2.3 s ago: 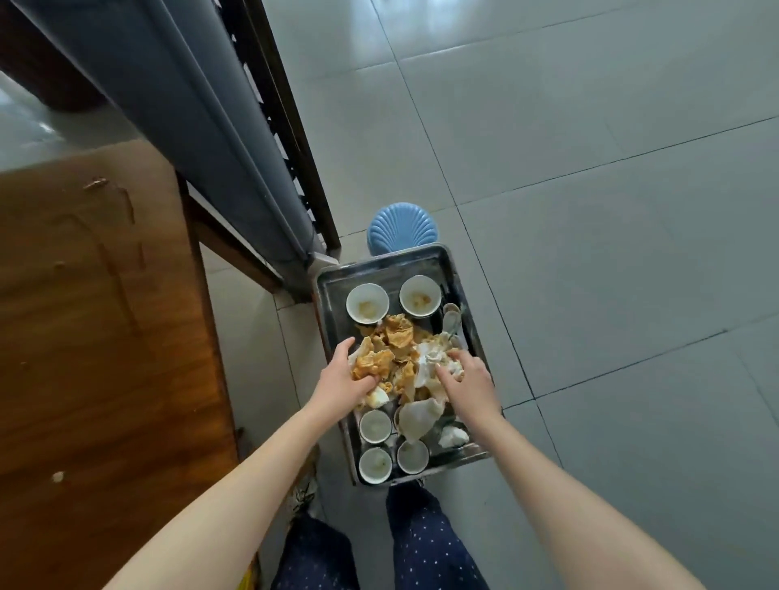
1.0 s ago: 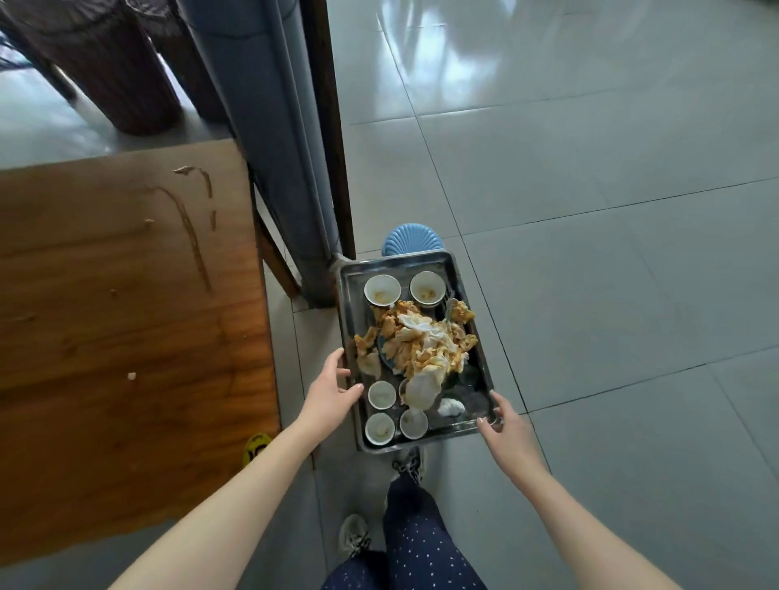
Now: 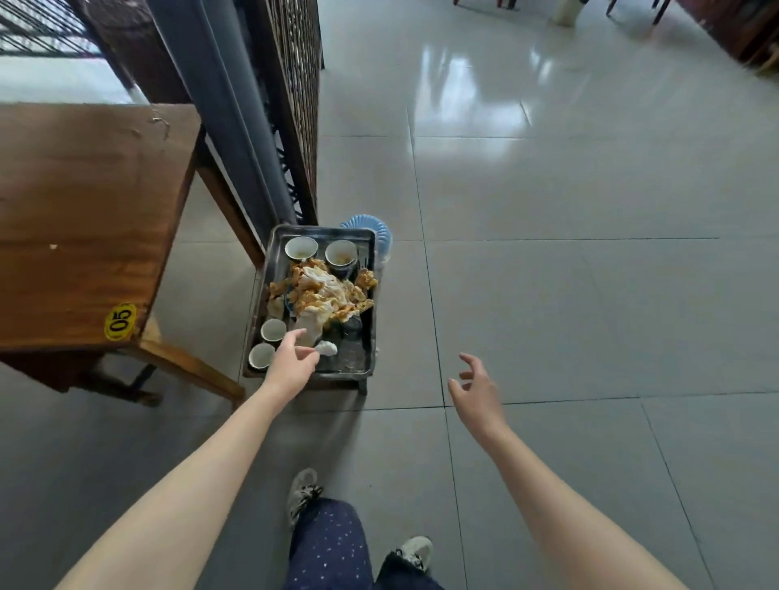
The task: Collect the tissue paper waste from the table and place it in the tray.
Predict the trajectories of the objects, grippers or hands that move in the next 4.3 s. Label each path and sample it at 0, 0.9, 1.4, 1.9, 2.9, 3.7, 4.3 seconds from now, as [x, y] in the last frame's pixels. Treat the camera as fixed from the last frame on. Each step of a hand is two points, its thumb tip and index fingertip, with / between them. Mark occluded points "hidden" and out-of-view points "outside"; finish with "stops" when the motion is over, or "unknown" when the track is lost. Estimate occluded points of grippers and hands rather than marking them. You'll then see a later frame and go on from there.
small white tissue scrap: hidden hidden [420, 318] [420, 318] [380, 353] [410, 340] [390, 279]
left hand: [316, 352]/[305, 330] [453, 268]/[437, 257] [454, 304]/[436, 303] [430, 383]/[411, 386] [398, 426]/[391, 421] [398, 405]/[390, 402] [361, 373]/[348, 370]
right hand: [451, 379]/[458, 355] [576, 292]/[571, 280] [533, 265]/[518, 259] [469, 315]/[457, 313] [381, 357]/[373, 354] [413, 345]/[406, 346] [391, 287]/[381, 291]

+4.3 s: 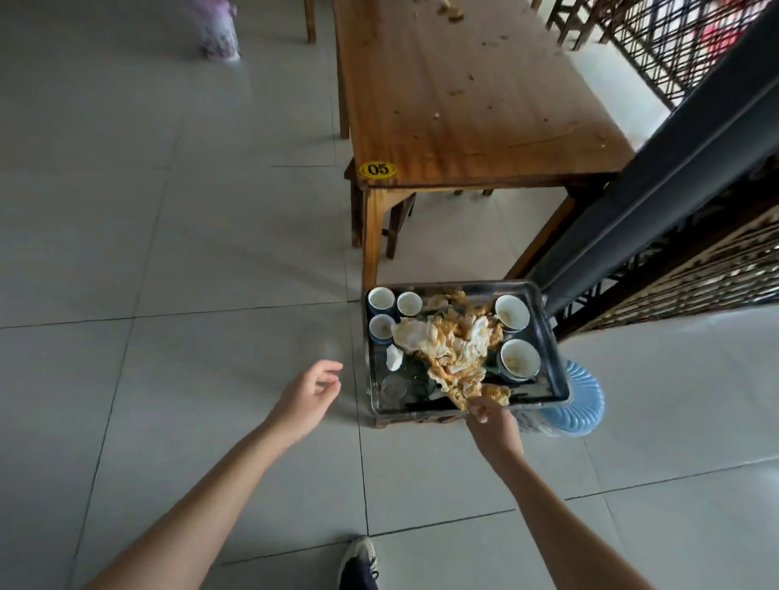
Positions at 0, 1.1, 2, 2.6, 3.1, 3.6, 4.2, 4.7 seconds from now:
small white tissue scrap: [477, 412] [446, 221] [346, 203] [354, 208] hidden hidden hidden hidden
left hand: [335, 382]/[341, 368] [306, 181]/[313, 177] [240, 125]/[253, 127] [250, 129]/[264, 131] [227, 116]/[238, 117] [213, 125]/[224, 129] [245, 114]/[253, 117] [270, 107]/[276, 109]
right hand: [472, 419]/[465, 406] [446, 240]/[439, 234] [361, 226]/[365, 225] [368, 235]/[371, 230] [338, 228]/[343, 227] [258, 241]/[266, 241] [296, 223]/[301, 222] [305, 201]/[311, 201]

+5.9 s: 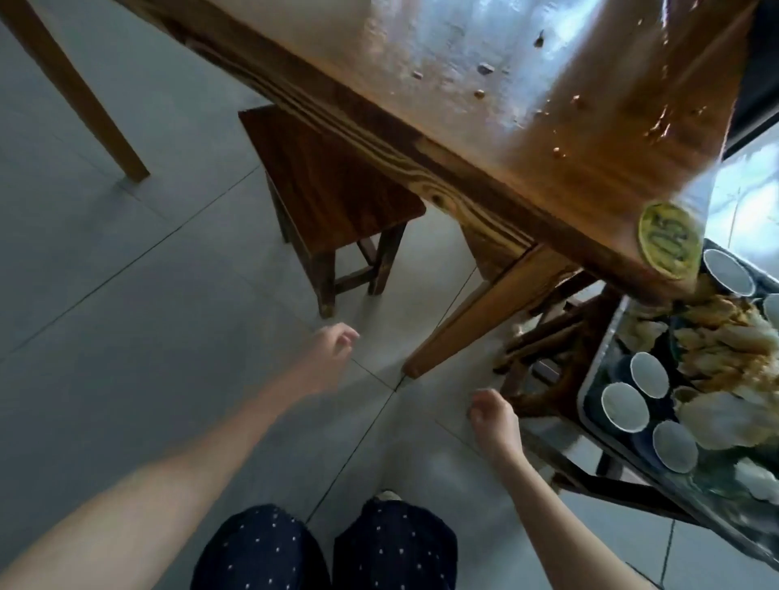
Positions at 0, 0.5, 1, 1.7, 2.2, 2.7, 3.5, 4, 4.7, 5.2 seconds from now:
small whitish tissue wad: hidden [516, 330] [516, 330] [516, 330] [516, 330] [516, 331] [461, 364] [482, 414] outside outside
left hand: [345, 347]/[354, 339] [372, 350]/[379, 342] [419, 386]/[427, 380] [391, 337]/[402, 334] unknown
right hand: [479, 410]/[473, 394] [463, 395]/[463, 386] [464, 394]/[466, 383] [468, 352]/[471, 339] unknown

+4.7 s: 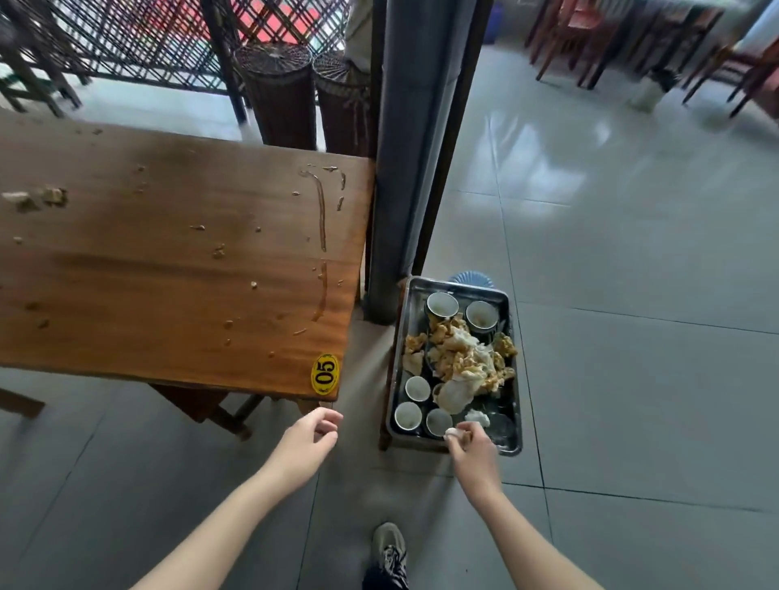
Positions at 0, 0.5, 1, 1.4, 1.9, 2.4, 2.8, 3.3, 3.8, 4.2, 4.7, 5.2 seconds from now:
small whitish tissue wad: [454, 434] [480, 364] [449, 347] [391, 349] hidden hidden hidden hidden hidden hidden hidden hidden
left hand: [333, 430]/[344, 420] [377, 340]/[384, 331] [354, 314]/[360, 306] [294, 301]/[300, 289] [120, 289]/[133, 276] [18, 283]/[30, 270] [72, 265]/[83, 257] [100, 239]/[111, 232] [85, 202]/[95, 196] outside/[7, 199] outside outside
right hand: [448, 436]/[453, 431] [474, 365]/[476, 358] [459, 339]/[462, 329] [426, 322]/[424, 311] [293, 287]/[292, 275] [224, 280]/[223, 269] [248, 284]/[247, 275] [259, 283]/[252, 278] [240, 248]/[235, 241] [153, 226]/[148, 220] [25, 236]/[25, 232] [21, 237]/[16, 235]

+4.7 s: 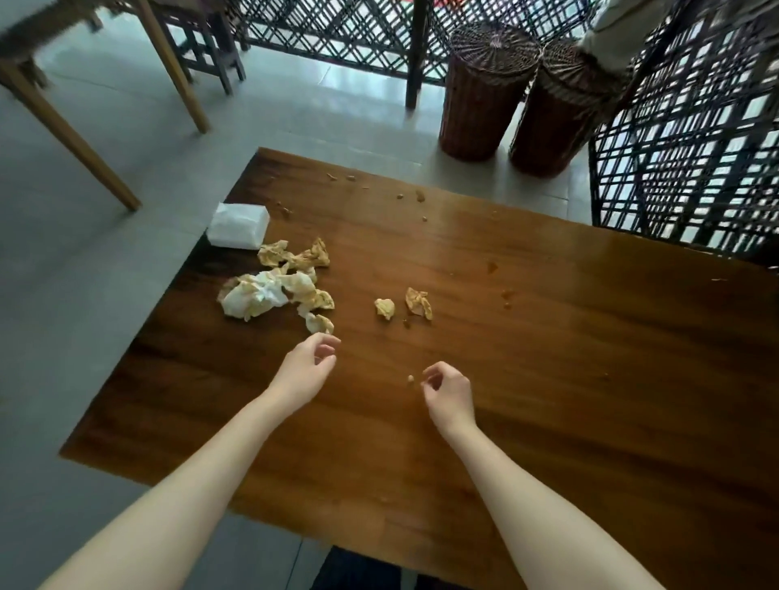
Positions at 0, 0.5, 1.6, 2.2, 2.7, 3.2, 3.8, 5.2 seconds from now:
small pale yellow tissue ball: [385, 308] [385, 308] [385, 308] [383, 307] [388, 311] [422, 332] [467, 359] hidden
crumpled brown-stained tissue: [419, 303] [419, 303] [419, 303] [419, 303] [419, 303] [425, 311] [489, 364] outside
tiny white tissue crumb: hidden hidden hidden [457, 339] [497, 383] [515, 411] [677, 557] hidden
tiny beige tissue crumb: [410, 378] [405, 376] hidden [451, 342] [493, 386] [511, 415] [670, 559] hidden
left hand: [333, 353]/[340, 341] [300, 370]/[307, 358] [329, 306]/[336, 297] [378, 307]/[384, 292] [378, 304]/[395, 300] [425, 310]/[429, 299] [474, 357]/[482, 347] outside
right hand: [426, 382]/[423, 374] [409, 374]/[400, 368] [409, 320]/[405, 308] [456, 318]/[440, 312] [494, 362]/[488, 357] [515, 390]/[508, 384] [673, 525]/[663, 514] outside

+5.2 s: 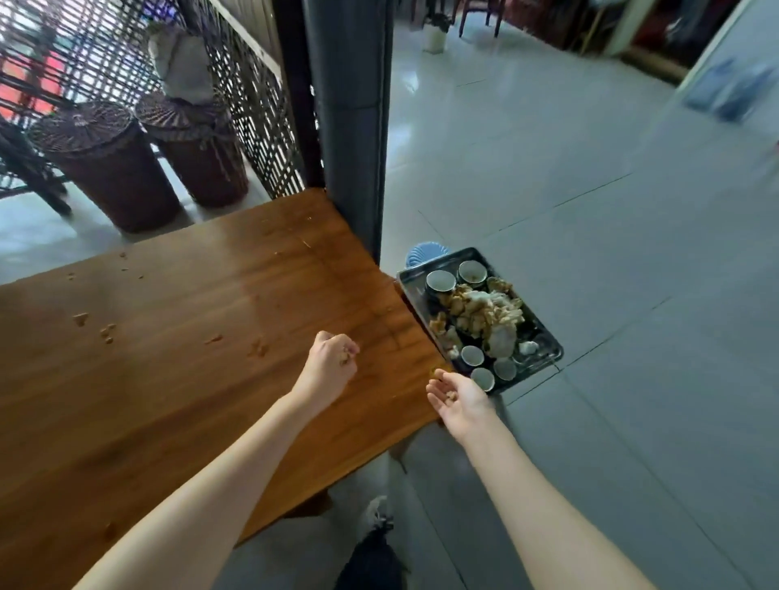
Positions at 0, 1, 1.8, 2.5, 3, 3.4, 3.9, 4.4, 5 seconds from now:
crumpled brown-stained tissue: [348, 354] [458, 283] [463, 320] [474, 303] hidden hidden hidden hidden hidden
left hand: [346, 360]/[356, 352] [459, 287]/[463, 284] [468, 319]/[462, 316] [482, 301]/[471, 296] [424, 315]/[417, 307] [336, 491]/[321, 475] outside outside outside
right hand: [441, 377]/[434, 376] [542, 307]/[536, 304] [501, 337]/[496, 345] [539, 304]/[531, 311] [499, 291]/[486, 293] [410, 402]/[393, 395] [262, 546]/[239, 534] outside outside

